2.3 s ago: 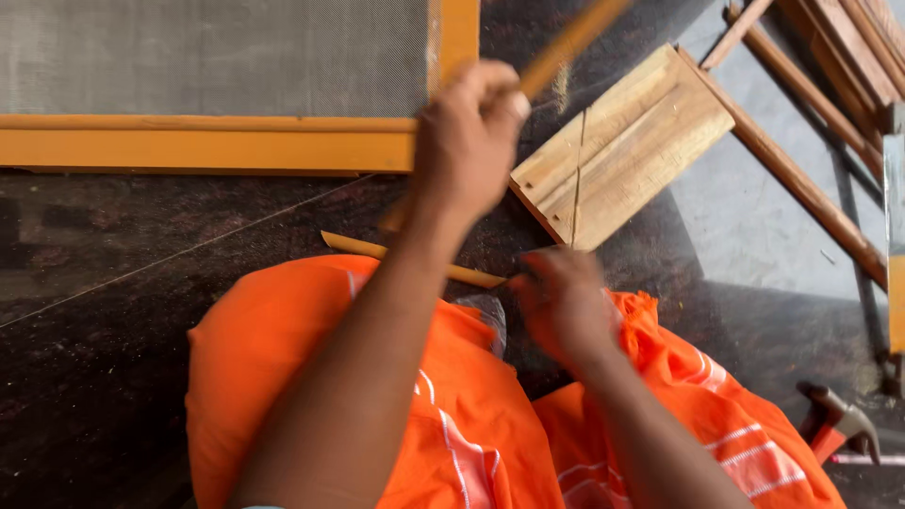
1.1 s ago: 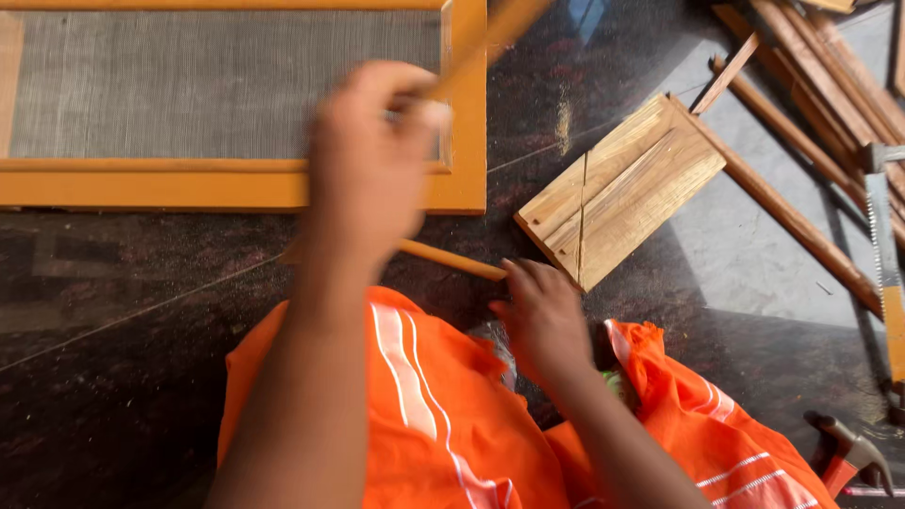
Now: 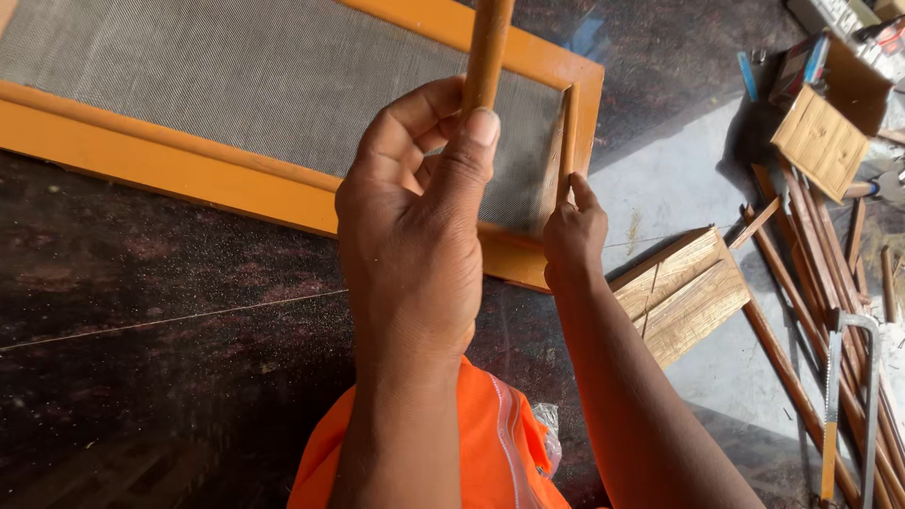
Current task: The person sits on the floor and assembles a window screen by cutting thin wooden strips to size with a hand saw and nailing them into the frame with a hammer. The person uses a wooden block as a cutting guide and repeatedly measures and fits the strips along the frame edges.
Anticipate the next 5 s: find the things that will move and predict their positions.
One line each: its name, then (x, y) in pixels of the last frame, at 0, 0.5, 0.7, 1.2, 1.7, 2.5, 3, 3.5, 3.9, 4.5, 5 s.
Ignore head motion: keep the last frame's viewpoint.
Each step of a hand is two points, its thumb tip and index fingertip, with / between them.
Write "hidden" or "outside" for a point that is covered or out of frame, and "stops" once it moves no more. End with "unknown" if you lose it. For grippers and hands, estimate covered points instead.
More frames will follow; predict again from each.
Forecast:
long orange wooden strip: (484, 71) (495, 73) (495, 76) (494, 82) (499, 93) (516, 100) (526, 103) (571, 115) (673, 211) (597, 303) (588, 297)
short orange wooden strip: (568, 148) (559, 150) (551, 148) (551, 149) (552, 157) (543, 229) (547, 160) (551, 91) (534, 155) stops
left hand: (487, 123)/(477, 99) (497, 117)/(491, 98) (494, 119)/(488, 99) (491, 117)/(492, 97) (496, 126)/(497, 105) (511, 136)/(509, 116) (523, 133)/(518, 113) (567, 150)/(552, 132) (635, 252)/(621, 223) (591, 309)/(591, 290) (572, 302)/(579, 289)
right hand: (565, 213)/(573, 183) (554, 209)/(562, 180) (542, 209)/(552, 181) (542, 209)/(560, 175) (547, 212)/(557, 183) (534, 196)/(557, 173) (537, 197)/(549, 176) (536, 195)/(546, 189) (637, 292)/(659, 285) (578, 393)/(622, 356) (603, 382)/(619, 356)

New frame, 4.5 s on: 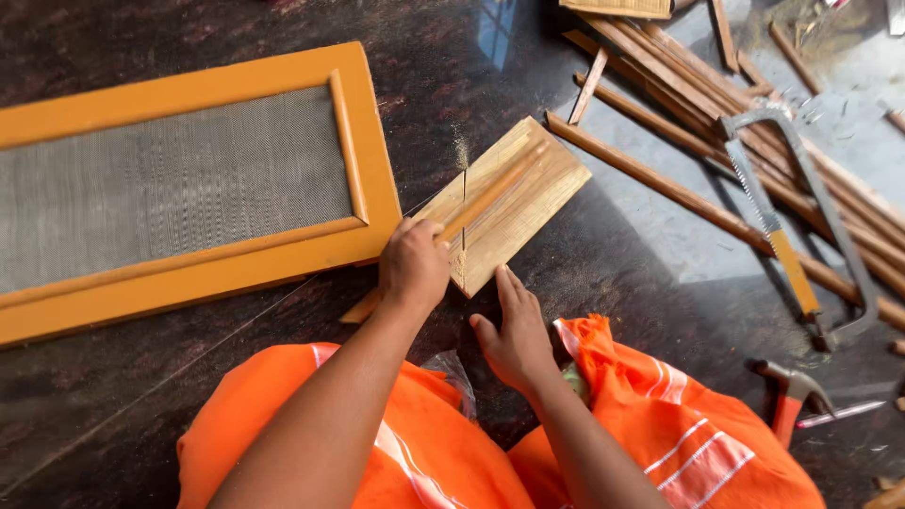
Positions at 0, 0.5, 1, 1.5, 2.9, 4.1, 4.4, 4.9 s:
long orange wooden strip: (450, 230) (445, 231) (430, 243) (427, 234) (426, 231) (438, 235) (442, 237) (433, 235)
hacksaw: (799, 226) (799, 226) (799, 226) (799, 226) (799, 226) (799, 226) (765, 243) (777, 234)
wooden cutting guide block: (502, 205) (502, 205) (502, 205) (481, 212) (477, 215) (484, 207) stops
left hand: (446, 239)/(439, 224) (429, 242)/(433, 229) (402, 264)/(437, 228) (408, 251)/(432, 222) (406, 248)/(428, 223) (443, 260)/(443, 227) (438, 267)/(443, 234) (433, 268)/(433, 233)
right hand: (480, 313)/(506, 260) (498, 292)/(509, 261) (499, 260)/(511, 228) (473, 204)/(485, 177) (477, 190)/(493, 166) (797, 440)/(818, 450) (836, 332)/(846, 345) (838, 312)/(828, 321)

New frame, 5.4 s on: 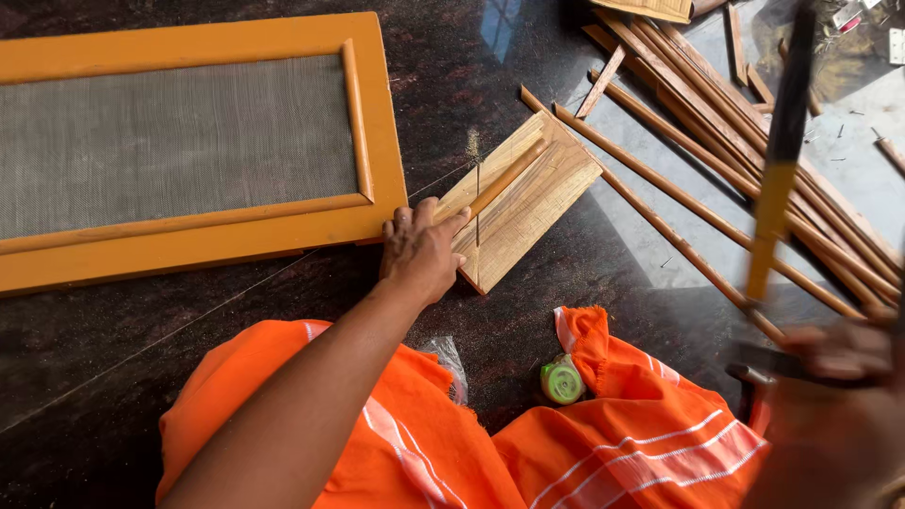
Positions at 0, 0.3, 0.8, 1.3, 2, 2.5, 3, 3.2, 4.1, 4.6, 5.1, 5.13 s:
hacksaw: (827, 184) (572, 202) (497, 209) (492, 218) (485, 218) (487, 215) (485, 212) (491, 210) (486, 214) (486, 210) (486, 193) (487, 188)
left hand: (464, 261)/(464, 211) (460, 251)/(463, 212) (451, 246)/(460, 211) (450, 247)/(459, 209) (454, 256)/(462, 207) (454, 258)/(461, 209) (446, 253)/(458, 214) (442, 251)/(455, 220) (454, 256)/(461, 205) stops
right hand: (892, 336)/(822, 327) (608, 307)/(560, 325) (512, 302)/(485, 320) (502, 311)/(498, 290) (497, 301)/(486, 288) (495, 302)/(486, 285) (499, 311)/(492, 293) (507, 305)/(497, 287) (505, 301)/(495, 287) (500, 292)/(489, 280) stops

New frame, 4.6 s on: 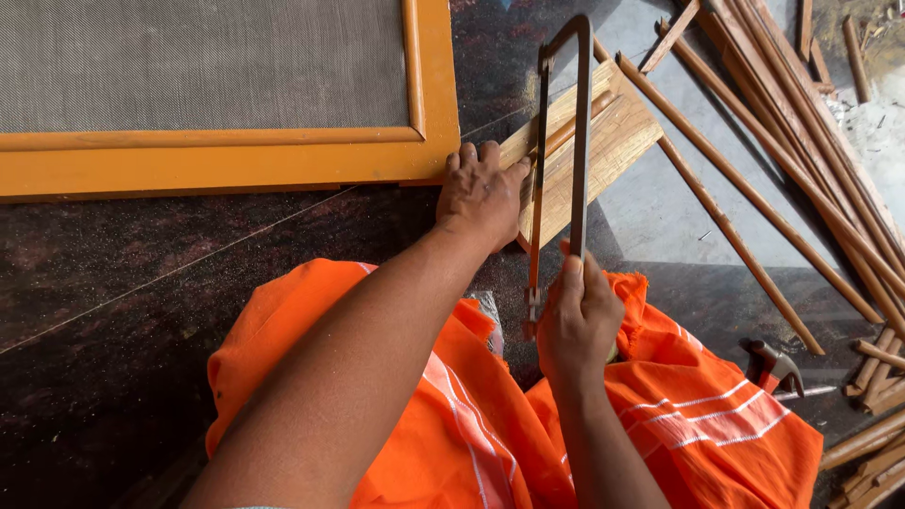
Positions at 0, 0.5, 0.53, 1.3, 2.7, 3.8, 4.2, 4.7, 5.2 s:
long orange wooden strip: (529, 160) (530, 154) (530, 154) (529, 152) (533, 154) (505, 162) (511, 154) stops
hacksaw: (560, 167) (561, 148) (561, 143) (560, 166) (567, 138) (553, 171) stops
wooden cutting guide block: (577, 148) (577, 148) (577, 148) (577, 148) (577, 148) (564, 134) stops
left hand: (501, 213)/(517, 162) (505, 210)/(518, 160) (507, 211)/(518, 160) (496, 200)/(519, 156) (508, 213)/(523, 153) (487, 173)/(499, 122) (509, 165)/(483, 144) (506, 161)/(480, 142) (498, 163)/(479, 146)
right hand: (572, 254)/(554, 242) (569, 252)/(553, 240) (569, 248)/(553, 237) (569, 256)/(550, 248) (570, 237)/(556, 223) (565, 287)/(552, 268) stops

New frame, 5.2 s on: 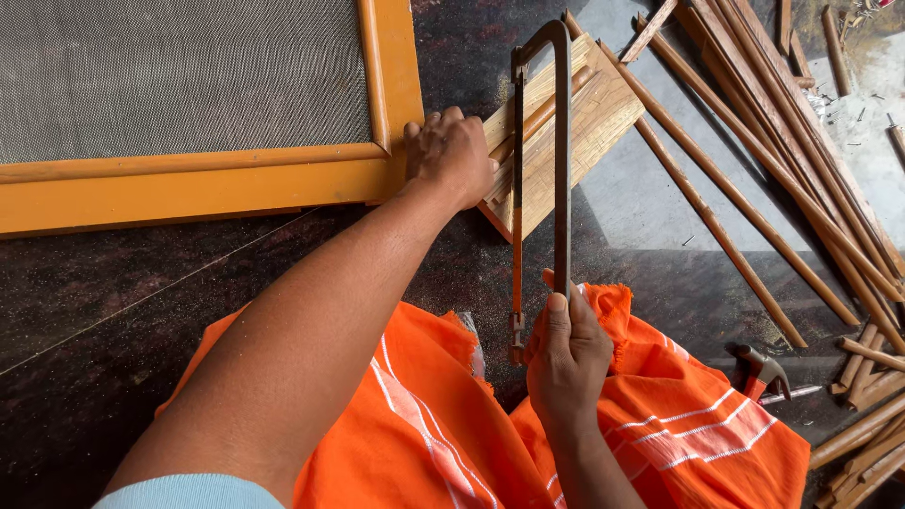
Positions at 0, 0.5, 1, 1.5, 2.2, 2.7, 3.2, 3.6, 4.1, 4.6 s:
long orange wooden strip: (501, 151) (502, 149) (510, 144) (510, 140) (512, 132) (509, 132) (506, 139) (500, 136) (508, 138) (512, 141)
hacksaw: (540, 180) (539, 180) (545, 176) (546, 174) (549, 167) (543, 174) (546, 168) (560, 141) (549, 133) (546, 151)
wooden cutting guide block: (556, 134) (557, 129) (567, 127) (567, 125) (568, 117) (566, 119) (560, 127) (553, 120) (562, 124) (566, 127)
left hand: (488, 165)/(468, 146) (493, 183)/(486, 139) (502, 208)/(500, 147) (498, 194)/(499, 147) (496, 187)/(501, 143) (493, 187)/(500, 140) (495, 194)/(495, 144) (492, 190)/(498, 149) (495, 191)/(497, 141) (499, 194)/(500, 144)
right hand: (556, 297)/(541, 277) (552, 301)/(540, 277) (557, 300)/(544, 276) (559, 293)/(544, 272) (555, 287)/(541, 270) (551, 291)/(540, 270) (564, 280)/(550, 263) (583, 268)/(566, 246) (563, 247)/(553, 229) (541, 270)/(546, 235)

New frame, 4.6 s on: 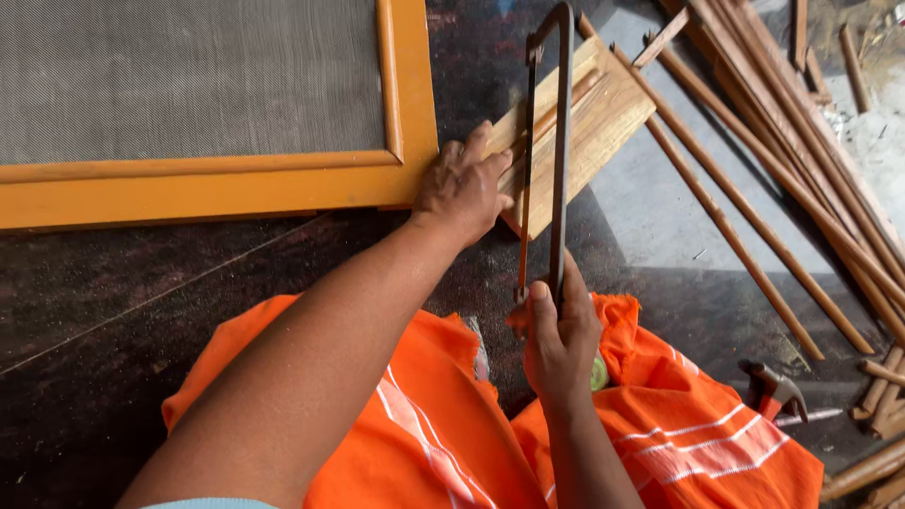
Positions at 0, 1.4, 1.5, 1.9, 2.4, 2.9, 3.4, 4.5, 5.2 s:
long orange wooden strip: (515, 150) (508, 144) (508, 143) (505, 149) (503, 156) (498, 164) (519, 135) (510, 117) (515, 155)
hacksaw: (546, 158) (543, 154) (545, 122) (539, 135) (539, 141) (533, 196) (554, 124) (553, 94) (629, 153)
wooden cutting guide block: (567, 134) (563, 127) (563, 127) (560, 133) (556, 144) (551, 150) (578, 117) (570, 98) (569, 140)
left hand: (503, 202)/(504, 153) (484, 189)/(497, 146) (484, 191)/(497, 150) (487, 191)/(496, 152) (492, 195)/(493, 149) (483, 201)/(496, 161) (502, 164)/(489, 131) (498, 166)/(498, 131) (500, 196)/(504, 153)
right hand: (543, 276)/(549, 241) (546, 260)/(551, 230) (548, 239)/(552, 209) (543, 260)/(548, 232) (547, 248)/(544, 222) (543, 270)/(544, 243) (554, 254)/(560, 225) (557, 205)/(558, 173) (630, 244)/(629, 221)

